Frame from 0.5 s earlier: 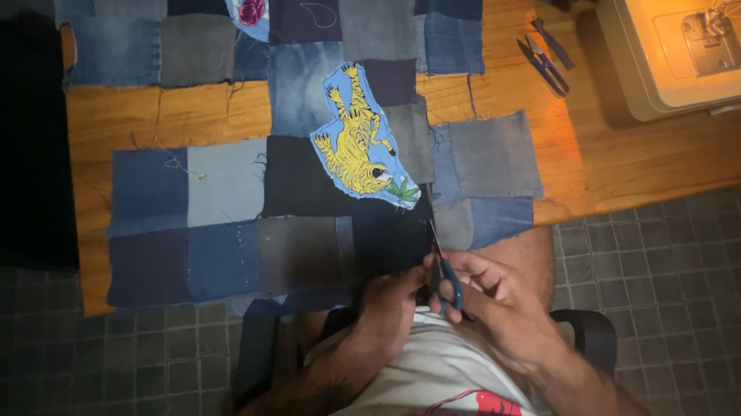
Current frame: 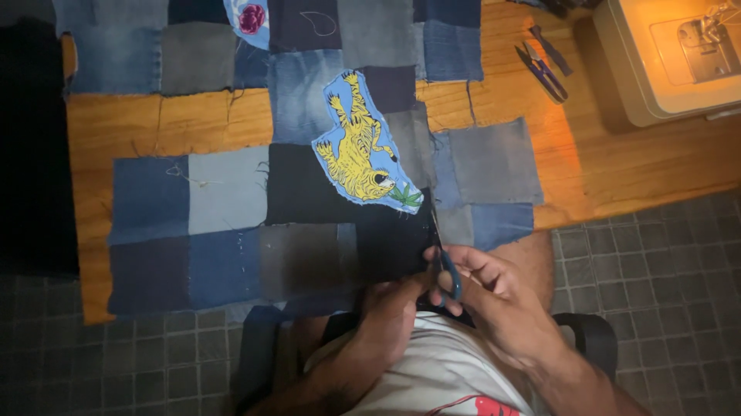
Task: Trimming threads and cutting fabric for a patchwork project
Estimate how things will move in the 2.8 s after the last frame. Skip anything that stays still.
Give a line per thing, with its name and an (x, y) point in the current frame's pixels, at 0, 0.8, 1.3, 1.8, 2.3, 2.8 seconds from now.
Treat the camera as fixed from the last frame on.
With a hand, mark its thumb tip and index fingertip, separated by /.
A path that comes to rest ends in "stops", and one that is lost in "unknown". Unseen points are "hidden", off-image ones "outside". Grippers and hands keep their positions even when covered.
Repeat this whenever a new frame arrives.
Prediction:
blue-handled scissors: (441, 254) (438, 230) (444, 234) (440, 237) stops
left hand: (436, 270)/(436, 285) (433, 277)/(434, 293) (435, 329)/(433, 330) (416, 235)/(413, 186) (415, 180)/(420, 171) (419, 187)/(421, 179)
right hand: (443, 274)/(425, 258) (438, 251)/(425, 236) (448, 262)/(431, 239) (458, 266)/(431, 249) (451, 266)/(425, 247) (435, 264)/(420, 243)

